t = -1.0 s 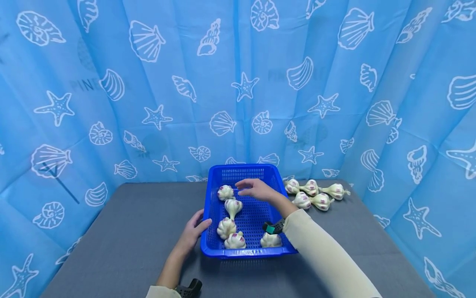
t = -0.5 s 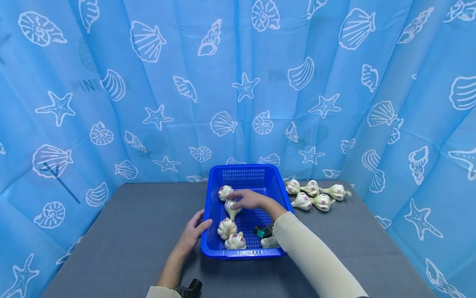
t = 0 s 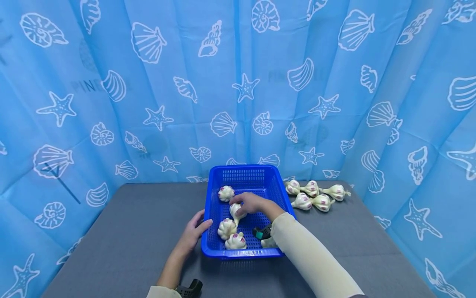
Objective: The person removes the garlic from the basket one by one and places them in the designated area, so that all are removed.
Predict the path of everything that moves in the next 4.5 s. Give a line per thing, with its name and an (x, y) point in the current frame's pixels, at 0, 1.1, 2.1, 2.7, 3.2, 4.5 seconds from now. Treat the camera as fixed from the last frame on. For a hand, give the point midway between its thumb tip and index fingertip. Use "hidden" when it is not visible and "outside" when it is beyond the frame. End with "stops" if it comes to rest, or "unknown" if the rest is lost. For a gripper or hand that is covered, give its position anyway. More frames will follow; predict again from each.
white garlic bulb with purple streaks: (237, 211) (248, 195) (268, 190) (293, 191) (313, 192) (346, 208)
right hand: (237, 209) (251, 192) (273, 186) (299, 188) (320, 189) (354, 204)

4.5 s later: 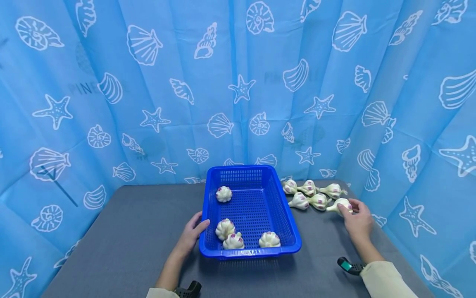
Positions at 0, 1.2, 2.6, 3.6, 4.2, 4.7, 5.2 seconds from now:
right hand: (350, 202) (351, 203) (337, 181) (289, 159) (266, 164) (250, 174) (237, 182)

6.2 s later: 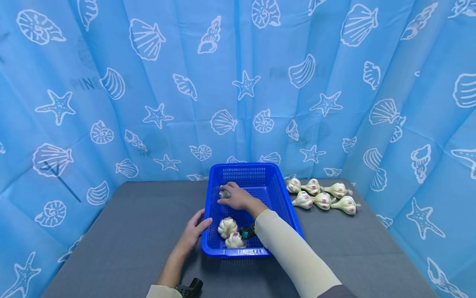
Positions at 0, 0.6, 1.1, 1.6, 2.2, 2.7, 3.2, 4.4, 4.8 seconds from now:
white garlic bulb with purple streaks: (225, 194) (226, 195) (226, 198) (231, 200) (238, 203) (245, 198) (255, 189) (296, 188) (306, 199)
right hand: (224, 195) (227, 201) (223, 201) (235, 206) (239, 204) (245, 199) (257, 190) (299, 188) (310, 198)

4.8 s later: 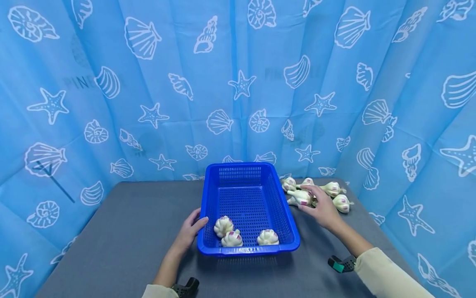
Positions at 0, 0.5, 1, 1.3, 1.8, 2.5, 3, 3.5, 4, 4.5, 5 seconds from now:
white garlic bulb with purple streaks: (301, 198) (306, 211) (306, 215) stops
right hand: (305, 197) (309, 209) (308, 212) (307, 212) (310, 212) (306, 198) (291, 191) (274, 190) (259, 192) (242, 202) (229, 216)

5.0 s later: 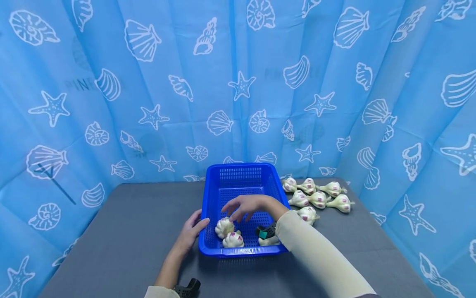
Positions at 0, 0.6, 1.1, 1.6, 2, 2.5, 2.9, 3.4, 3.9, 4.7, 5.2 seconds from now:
white garlic bulb with purple streaks: (224, 227) (224, 228) (223, 229) (224, 228) (227, 223) (231, 210) (236, 198) (246, 183) (260, 174) (286, 172) (300, 178)
right hand: (230, 216) (223, 223) (223, 228) (225, 227) (228, 222) (234, 207) (238, 195) (250, 182) (266, 173) (293, 169) (308, 176)

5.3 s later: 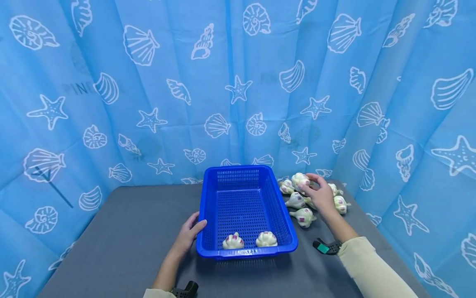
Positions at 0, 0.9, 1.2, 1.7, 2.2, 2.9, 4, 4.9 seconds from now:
white garlic bulb with purple streaks: (300, 182) (317, 199) (321, 206) (323, 214) (322, 215) (320, 218) (320, 218) hidden
right hand: (308, 179) (325, 196) (329, 203) (332, 212) (330, 214) (334, 209) (304, 181) (267, 178)

